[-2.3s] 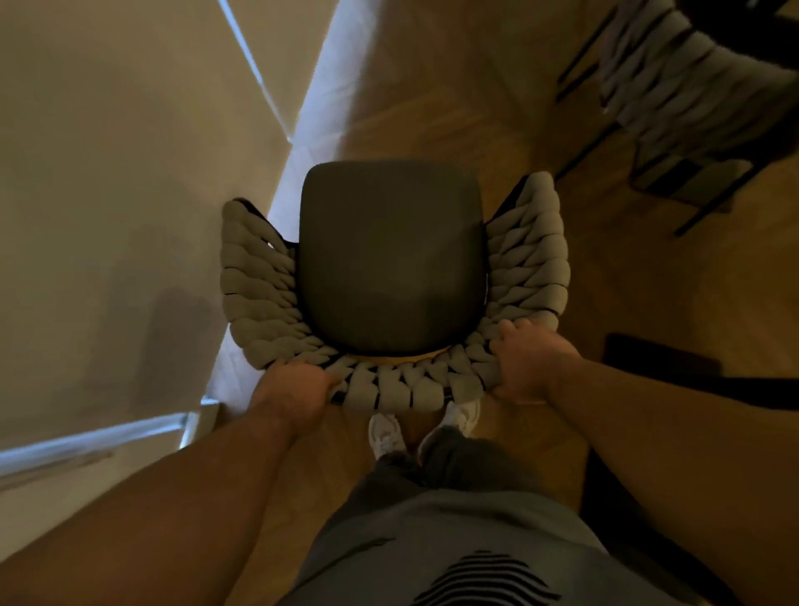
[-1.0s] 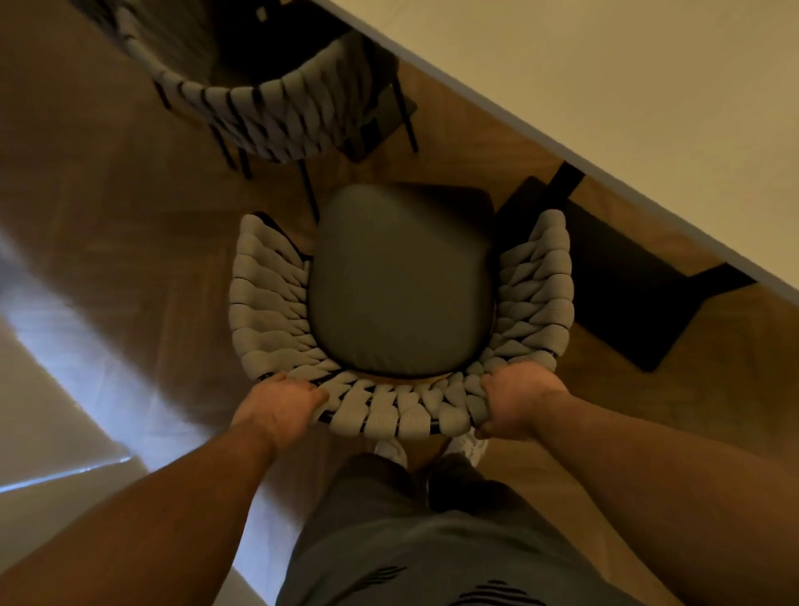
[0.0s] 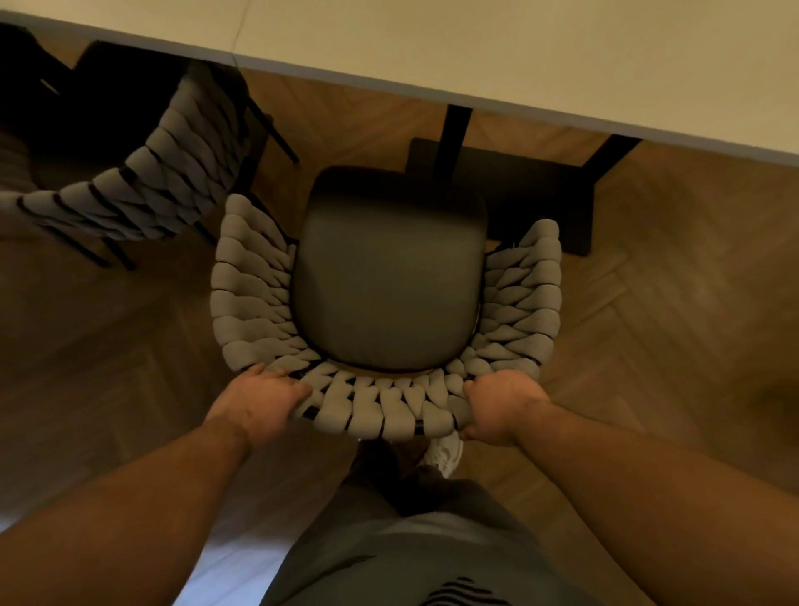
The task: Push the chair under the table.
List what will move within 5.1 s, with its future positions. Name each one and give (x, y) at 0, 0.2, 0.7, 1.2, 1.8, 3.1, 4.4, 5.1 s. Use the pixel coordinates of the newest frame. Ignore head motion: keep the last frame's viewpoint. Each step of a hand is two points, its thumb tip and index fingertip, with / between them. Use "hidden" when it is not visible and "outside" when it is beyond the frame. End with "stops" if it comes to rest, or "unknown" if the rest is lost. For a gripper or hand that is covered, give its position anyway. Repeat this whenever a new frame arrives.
woven chair with gray seat: (387, 301) (390, 291) (389, 278) (388, 278) (392, 281) (403, 265) (423, 256) (407, 250)
left hand: (294, 400)/(314, 382) (304, 390)/(325, 367) (343, 404)/(357, 376) (387, 420)/(395, 382) (323, 391)/(343, 375) (359, 343)/(378, 321) (337, 264)/(363, 258) (329, 238)/(363, 239)
right hand: (460, 429)/(477, 399) (465, 418)/(478, 388) (489, 387)/(495, 371) (502, 357)/(523, 361) (494, 346)/(525, 329) (455, 343)/(458, 314) (451, 293)/(447, 272) (447, 286)/(448, 274)

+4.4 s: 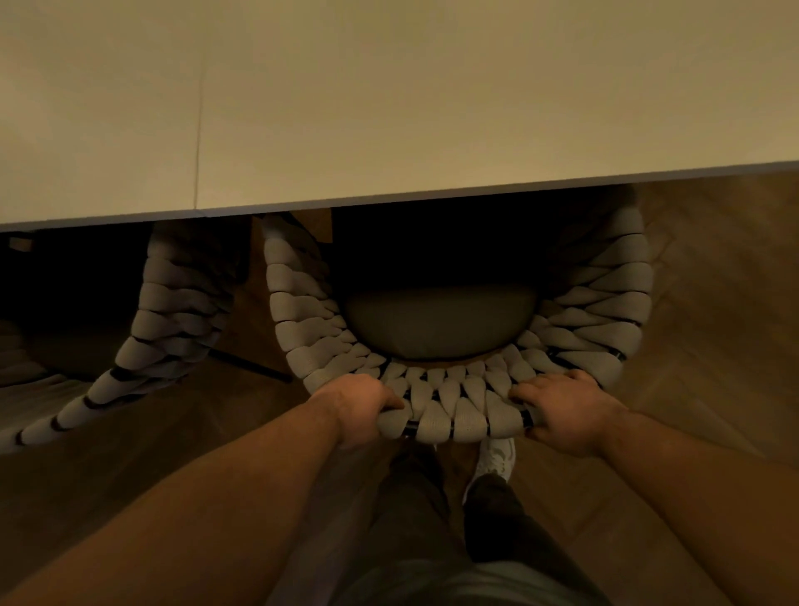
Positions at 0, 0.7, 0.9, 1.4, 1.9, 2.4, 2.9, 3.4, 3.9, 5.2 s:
woven chair with gray seat: (447, 300) (435, 298) (431, 295) (438, 294) (454, 291) stops
left hand: (379, 426)/(404, 401) (362, 395)/(399, 378) (356, 394)/(389, 375) (367, 412)/(389, 384) (481, 377)/(454, 364) outside outside outside outside outside
right hand: (519, 428)/(505, 392) (514, 425)/(508, 398) (509, 421)/(502, 391) (519, 427)/(541, 387) (612, 400)/(619, 397) outside outside outside outside outside

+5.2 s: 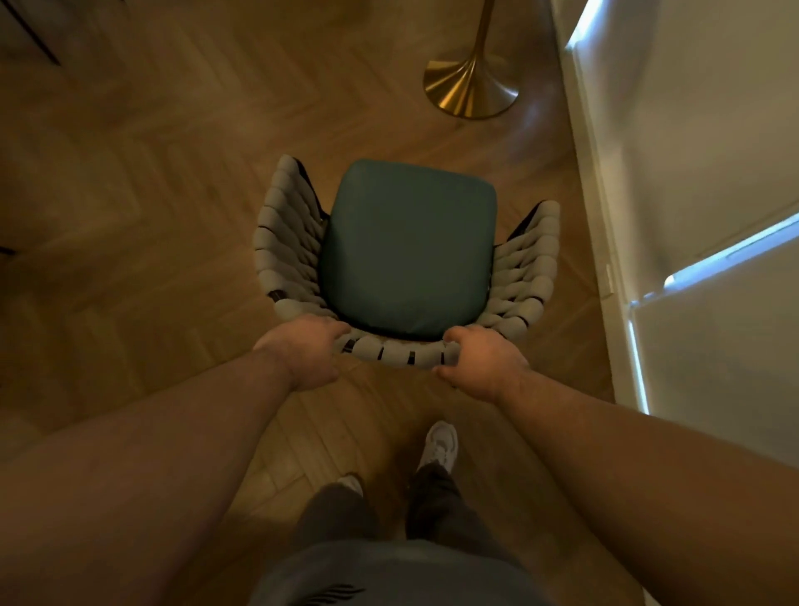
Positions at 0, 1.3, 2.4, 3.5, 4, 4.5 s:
woven chair with teal seat: (407, 266) (416, 283) (414, 411) outside outside outside
left hand: (337, 366)/(350, 324) (391, 387)/(393, 377) (559, 596)/(520, 582) outside outside outside
right hand: (435, 364)/(445, 343) (500, 379)/(472, 366) (591, 474)/(563, 483) outside outside outside

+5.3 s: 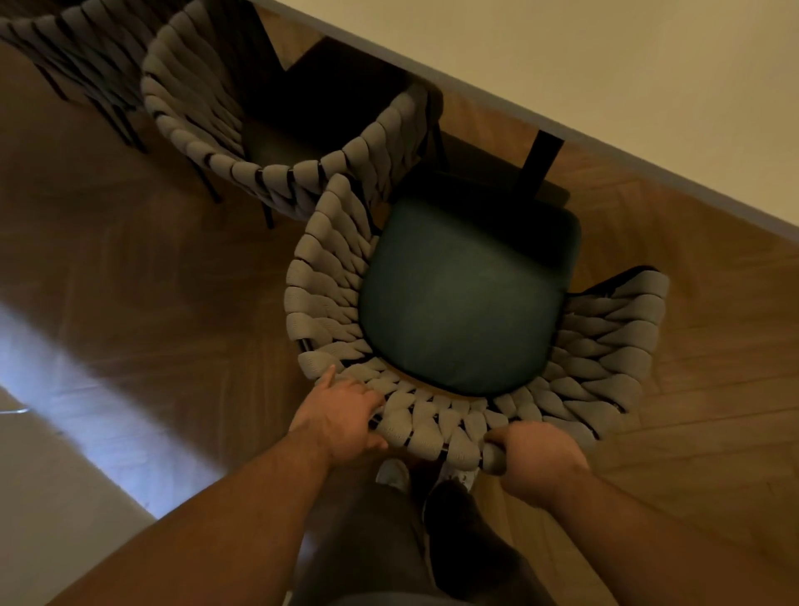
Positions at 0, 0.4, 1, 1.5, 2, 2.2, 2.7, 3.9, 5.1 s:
woven chair with teal seat: (464, 319) (459, 311) (438, 296) (457, 288) (481, 266) (478, 265) (484, 262) (526, 226) (532, 218)
left hand: (390, 438)/(384, 399) (374, 372)/(361, 348) (315, 328)/(308, 304) (333, 309)/(332, 281) (348, 250)/(348, 211) (353, 280)/(361, 228) (387, 358)/(392, 315) (445, 294)/(444, 268) (518, 305)/(545, 276)
right hand: (510, 471)/(485, 449) (434, 430)/(425, 403) (321, 405)/(332, 360) (357, 404)/(377, 360) (374, 338)/(379, 322) (374, 340)/(376, 321) (410, 374)/(427, 347) (527, 348)/(533, 332) (670, 387)/(656, 380)

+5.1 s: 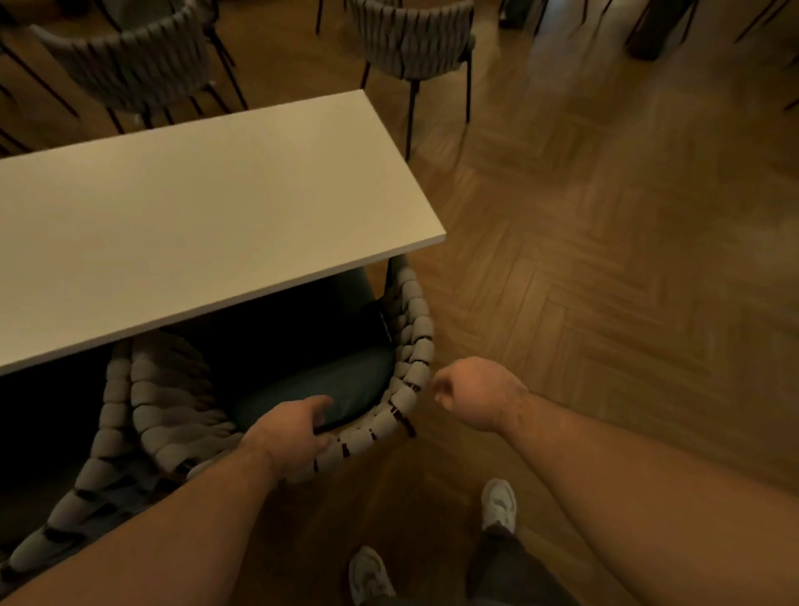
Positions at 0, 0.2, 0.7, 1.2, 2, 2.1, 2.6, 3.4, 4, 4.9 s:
woven chair with gray seat: (415, 38) (415, 38) (415, 38) (415, 38) (415, 38) (415, 38) (415, 38) (410, 33) (411, 53) (408, 58)
left hand: (335, 431)/(334, 392) (385, 384)/(381, 352) (499, 272)/(489, 254) (472, 179)/(469, 176) (438, 65)/(431, 66) (425, 59)/(419, 59) (363, 20)/(361, 22) outside outside outside
right hand: (442, 388)/(437, 387) (492, 358)/(487, 353) (573, 248)/(566, 248) (538, 153)/(533, 158) (489, 43)/(485, 49) (474, 36)/(471, 42) (415, 4)/(416, 9) outside (387, 2)/(396, 12) (385, 17)/(388, 26)

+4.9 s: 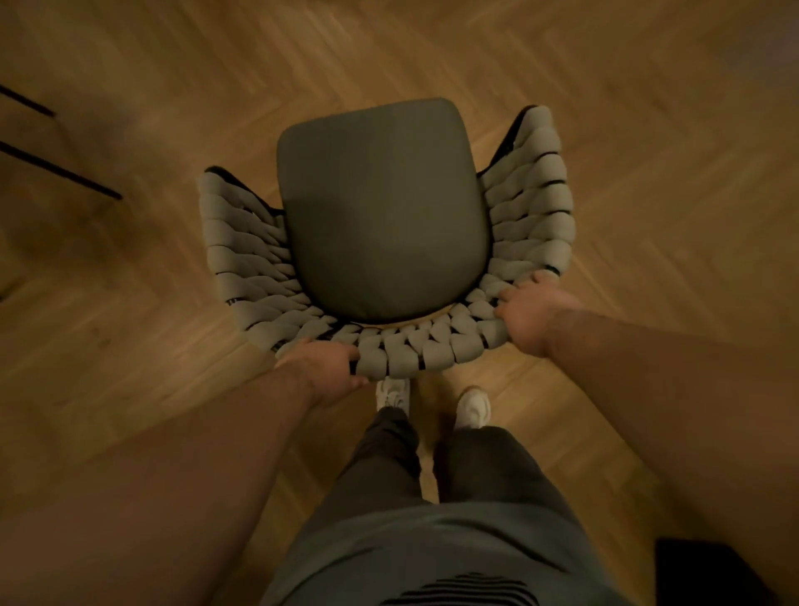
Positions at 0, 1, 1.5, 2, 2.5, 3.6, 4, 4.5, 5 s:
woven chair with gray seat: (387, 240) (453, 339) (483, 390) (542, 522) outside outside outside outside outside
left hand: (370, 371)/(361, 350) (363, 510)/(367, 475) (370, 569)/(385, 523) outside outside outside outside outside outside
right hand: (514, 326)/(505, 319) (516, 567)/(511, 532) outside outside outside outside outside outside outside

